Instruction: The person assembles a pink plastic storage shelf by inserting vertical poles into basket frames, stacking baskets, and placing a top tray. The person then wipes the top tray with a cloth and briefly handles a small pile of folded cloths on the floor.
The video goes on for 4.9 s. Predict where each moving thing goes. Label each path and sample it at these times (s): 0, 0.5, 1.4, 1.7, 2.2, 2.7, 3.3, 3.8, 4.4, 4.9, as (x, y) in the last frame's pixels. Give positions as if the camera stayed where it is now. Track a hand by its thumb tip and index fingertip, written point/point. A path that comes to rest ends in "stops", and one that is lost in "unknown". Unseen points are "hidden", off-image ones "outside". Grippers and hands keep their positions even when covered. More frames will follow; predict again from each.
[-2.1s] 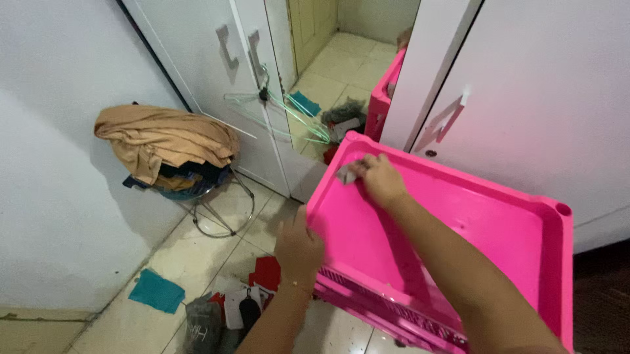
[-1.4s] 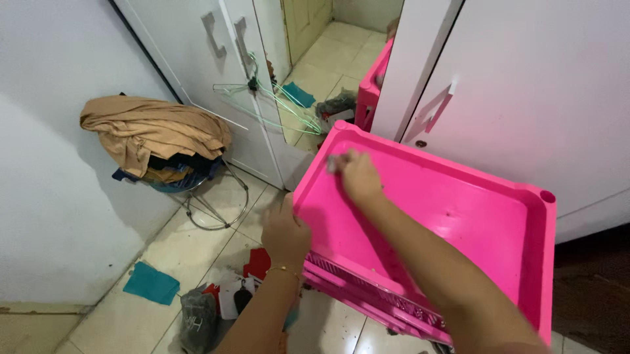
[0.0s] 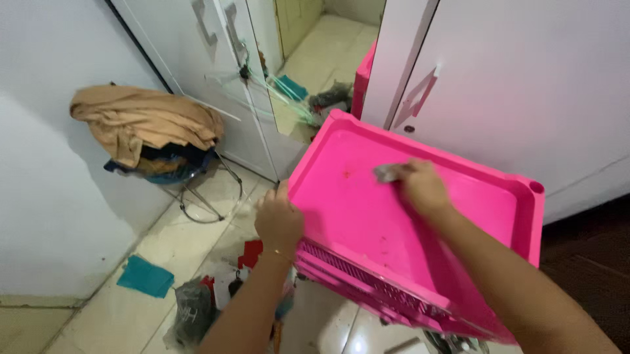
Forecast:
grey wiping cloth: (390, 174) (408, 191) (398, 157) (352, 162) (484, 215) (409, 273) (383, 248) (360, 226) (320, 299) (311, 306)
left hand: (284, 205)/(283, 183) (284, 202)/(287, 181) (283, 203)/(284, 181) (281, 202)/(279, 183) (288, 198)/(286, 183) (288, 200)/(287, 182) (280, 184)/(278, 181) (287, 188)/(281, 187) (306, 264)/(304, 273) (295, 272)/(294, 281)
right hand: (396, 177)/(387, 172) (411, 196)/(404, 195) (399, 167)/(397, 171) (362, 170)/(358, 162) (495, 228)/(496, 226) (420, 289)/(411, 271) (306, 217)/(302, 212) (361, 214)/(348, 205) (337, 304)/(344, 280) (362, 303)/(358, 298)

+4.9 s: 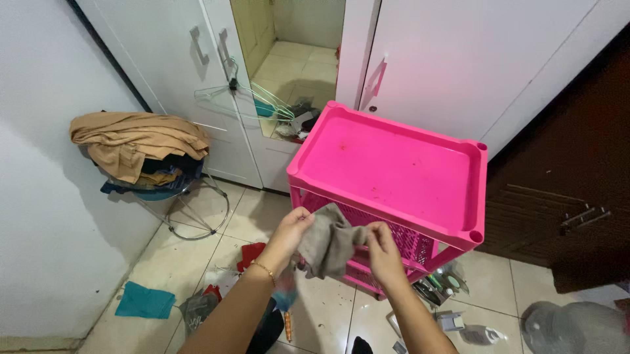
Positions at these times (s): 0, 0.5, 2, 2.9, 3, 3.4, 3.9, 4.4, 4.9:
grey wiping cloth: (328, 241) (334, 246) (368, 254) (374, 237) (372, 228) (430, 213) (436, 179) (437, 180) (392, 153)
left hand: (312, 217)/(312, 224) (321, 217)/(324, 219) (349, 229)/(354, 214) (346, 225)/(348, 210) (348, 215)/(348, 208) (352, 184)/(346, 176) (340, 168)/(321, 150) (338, 184)/(333, 160) (336, 187)/(331, 161)
right hand: (366, 230)/(363, 229) (392, 232)/(383, 234) (414, 242)/(401, 233) (400, 241)/(409, 220) (404, 238)/(410, 231) (459, 190)/(465, 186) (415, 174)/(444, 163) (416, 168)/(440, 160) (372, 142)/(390, 134)

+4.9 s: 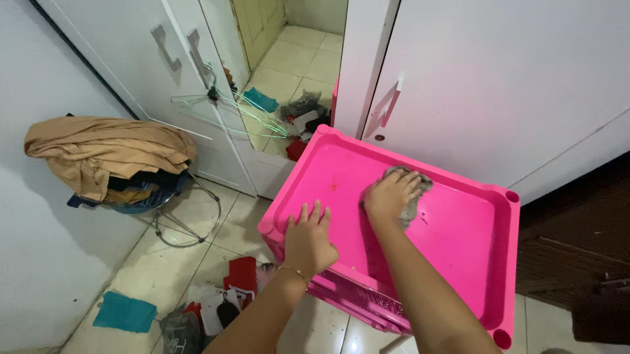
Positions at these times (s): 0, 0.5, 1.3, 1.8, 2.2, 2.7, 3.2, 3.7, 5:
grey wiping cloth: (404, 193) (335, 168) (344, 166) (322, 199) (319, 211) (325, 242) (449, 305) (507, 269) (397, 200)
left hand: (328, 244)/(325, 207) (328, 245)/(324, 205) (331, 242)/(327, 205) (304, 228)/(304, 233) (266, 200)/(274, 205) (274, 207)/(268, 205) (269, 206)/(265, 204) (273, 207)/(269, 204) (273, 212)/(274, 205)
right hand: (381, 178)/(404, 169) (322, 163)/(322, 148) (333, 153)/(333, 145) (310, 201)/(298, 190) (297, 215)/(284, 205) (303, 233)/(308, 242) (424, 291)/(422, 299) (479, 308)/(489, 308) (381, 192)/(382, 179)

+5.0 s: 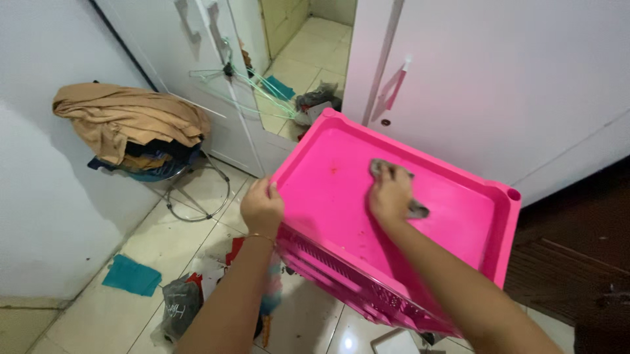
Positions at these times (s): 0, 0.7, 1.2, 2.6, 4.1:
grey wiping cloth: (396, 187) (322, 200) (409, 252) (396, 157) (261, 181)
left hand: (273, 188)/(274, 181) (272, 184)/(269, 176) (269, 182)/(268, 175) (278, 181)/(270, 190) (227, 180)/(232, 167)
right hand: (380, 178)/(382, 165) (306, 212)/(285, 209) (408, 268)/(393, 271) (369, 134)/(367, 130) (267, 189)/(255, 184)

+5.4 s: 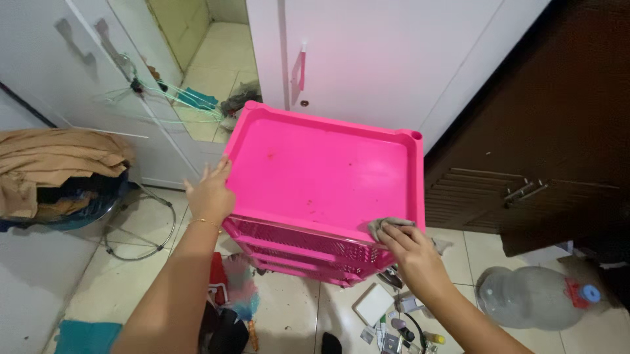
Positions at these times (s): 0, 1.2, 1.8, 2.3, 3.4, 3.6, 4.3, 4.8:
grey wiping cloth: (390, 229) (389, 141) (378, 220) (364, 220) (267, 174) (334, 149) (362, 199) (403, 232)
left hand: (226, 189)/(231, 162) (352, 226)/(346, 192) (349, 222)/(333, 180) (350, 222)/(338, 184) (351, 227)/(346, 223) (352, 222)/(349, 216) (356, 203)/(338, 180) (292, 215)/(275, 188)
right hand: (398, 254)/(381, 231) (383, 140)/(373, 133) (379, 228)/(372, 235) (374, 229)/(363, 228) (273, 178)/(257, 179) (345, 155)/(329, 150) (364, 200)/(355, 193) (400, 209)/(404, 193)

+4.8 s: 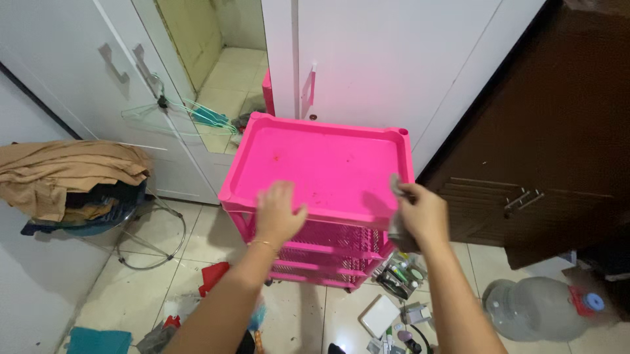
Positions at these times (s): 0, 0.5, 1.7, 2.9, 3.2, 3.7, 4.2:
left hand: (303, 205)/(288, 182) (252, 216)/(238, 188) (244, 256)/(232, 241) (247, 263)/(243, 259) (246, 280)/(240, 279) (231, 312)/(227, 306) (202, 322)/(198, 299)
right hand: (399, 197)/(402, 184) (393, 204)/(400, 202) outside/(265, 321) (361, 287)/(371, 265) (360, 303)/(364, 276) (345, 318)/(345, 290) (310, 316)/(314, 293)

